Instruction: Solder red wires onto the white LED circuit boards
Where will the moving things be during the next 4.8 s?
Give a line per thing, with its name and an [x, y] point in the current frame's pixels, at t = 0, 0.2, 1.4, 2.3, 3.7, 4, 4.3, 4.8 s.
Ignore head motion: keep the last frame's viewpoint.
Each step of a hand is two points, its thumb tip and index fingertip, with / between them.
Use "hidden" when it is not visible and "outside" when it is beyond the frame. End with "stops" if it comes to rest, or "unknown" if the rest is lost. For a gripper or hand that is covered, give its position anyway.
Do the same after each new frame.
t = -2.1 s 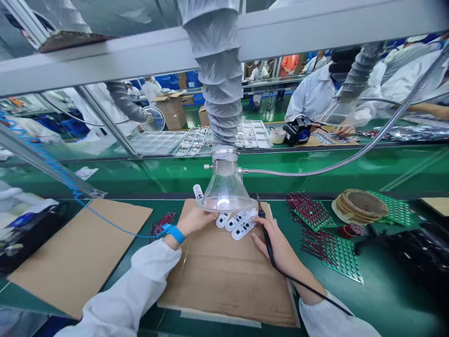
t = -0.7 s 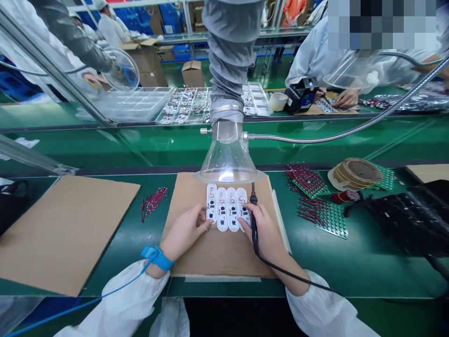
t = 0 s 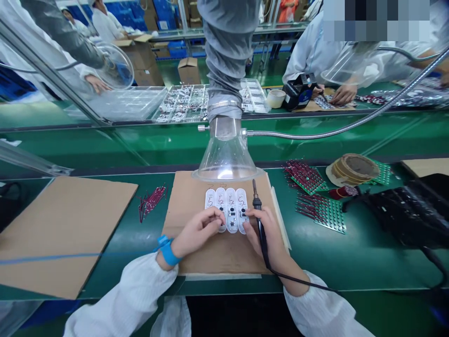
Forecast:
black soldering iron: [260, 226] [259, 229] [285, 222] [289, 224] [269, 223] [266, 223] stops
thin silver solder wire: hidden [239, 220] [187, 223] [187, 225] [188, 221] stops
left hand: [223, 219]/[224, 224] [240, 222]/[240, 228] [204, 190]/[202, 192] [205, 192]/[203, 193] [202, 189]/[200, 192] stops
right hand: [244, 222]/[244, 215] [245, 224]/[242, 224] [278, 215]/[276, 218] [281, 217]/[278, 217] [262, 217]/[261, 218] [259, 216]/[258, 217] stops

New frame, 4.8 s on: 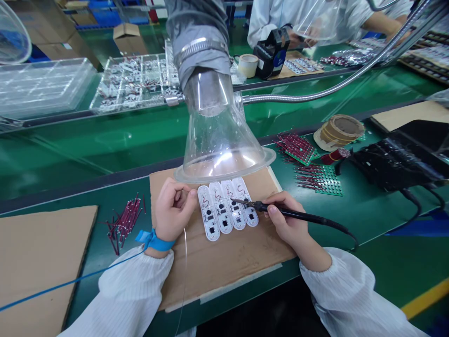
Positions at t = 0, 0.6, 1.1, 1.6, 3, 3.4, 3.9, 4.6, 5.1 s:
black soldering iron: [275, 209] [277, 211] [264, 211] [263, 212] [267, 213] [252, 218] [250, 219] [244, 220] [257, 218]
thin silver solder wire: [185, 234] [181, 233] [179, 231] [180, 232] [172, 229] [174, 230] stops
left hand: [192, 190]/[190, 195] [188, 189]/[186, 194] [186, 188]/[183, 194] [189, 188]/[186, 195] [177, 188]/[175, 191] [180, 190]/[178, 193] [182, 192]/[181, 196] stops
right hand: [266, 205]/[263, 205] [270, 207]/[266, 206] [255, 207]/[252, 206] [255, 208]/[252, 207] [260, 206]/[256, 207] [241, 215]/[240, 213] [240, 216]/[239, 214] [233, 219]/[234, 217] [249, 215]/[247, 212]

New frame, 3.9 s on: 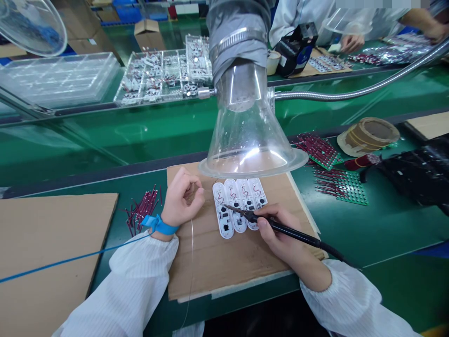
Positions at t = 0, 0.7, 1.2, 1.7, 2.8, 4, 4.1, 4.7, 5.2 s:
black soldering iron: [267, 221] [261, 222] [275, 221] [291, 241] [330, 249] [326, 249] [326, 249] [318, 250] [315, 249]
thin silver solder wire: [192, 227] [192, 227] [192, 227] [202, 249] [264, 223] [260, 223] [260, 223] hidden hidden
left hand: [200, 188]/[199, 192] [200, 188]/[199, 193] [200, 187]/[199, 193] [219, 209]/[220, 212] [251, 220]/[255, 224] [249, 221]/[253, 225] [248, 221]/[252, 225] [240, 217]/[243, 222] [243, 218]/[246, 223]
right hand: [257, 217]/[256, 216] [250, 220]/[250, 217] [266, 217]/[264, 214] [282, 237]/[280, 232] [322, 242]/[315, 241] [317, 242]/[310, 240] [317, 243]/[310, 240] [311, 243]/[303, 240] [308, 243]/[301, 240]

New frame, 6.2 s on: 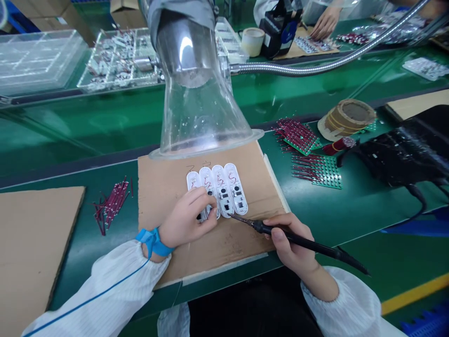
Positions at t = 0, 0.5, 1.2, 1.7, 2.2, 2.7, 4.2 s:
black soldering iron: [276, 232] [274, 233] [268, 230] [265, 231] [263, 231] [261, 231] [257, 231]
thin silver solder wire: hidden hidden [193, 212] [195, 214] [194, 215] [194, 215] [180, 215]
left hand: [213, 206]/[215, 212] [213, 207]/[215, 213] [192, 213]/[194, 215] [193, 214]/[195, 216] [192, 215]/[195, 217] [191, 216]/[195, 218] [176, 218]/[171, 220]
right hand: [268, 229]/[265, 225] [266, 230]/[262, 225] [264, 224]/[258, 224] [258, 225]/[254, 225] [257, 226]/[252, 224] [256, 228]/[251, 225] [254, 226]/[248, 224]

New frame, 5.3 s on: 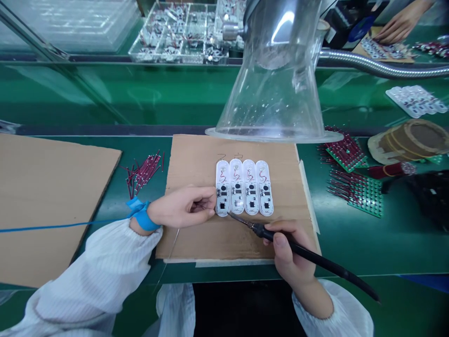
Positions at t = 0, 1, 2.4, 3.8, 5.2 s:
black soldering iron: [277, 239] [273, 238] [272, 237] [318, 234] [328, 221]
thin silver solder wire: [177, 233] [176, 233] [176, 232] [169, 188] [159, 206]
left hand: [214, 215]/[206, 213] [211, 216]/[204, 212] [214, 212]/[208, 213] [179, 185]/[176, 183] [173, 195]/[171, 199]
right hand: [272, 234]/[267, 230] [268, 238]/[262, 230] [264, 234]/[260, 227] [306, 231]/[290, 220] [308, 220]/[312, 210]

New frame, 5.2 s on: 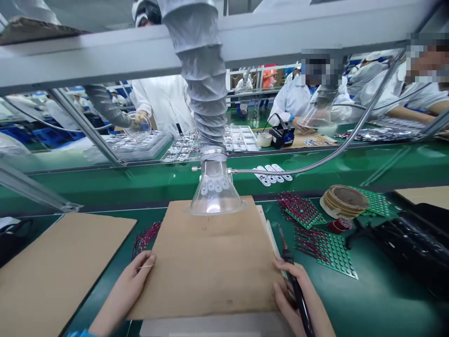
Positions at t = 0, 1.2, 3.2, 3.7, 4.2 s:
black soldering iron: [294, 279] [263, 241] [266, 235] stops
thin silver solder wire: [147, 267] [233, 235] hidden hidden hidden
brown cardboard sheet: [209, 256] [221, 265] stops
white LED circuit board: [262, 176] [262, 176] hidden hidden [186, 218]
white LED circuit board: [269, 175] [269, 175] hidden hidden [198, 230]
left hand: [160, 255]/[159, 261] [232, 235]/[227, 240] unknown
right hand: [279, 280]/[277, 268] [252, 230]/[252, 239] [257, 224]/[255, 232] [258, 225]/[256, 231] [255, 226]/[254, 233]

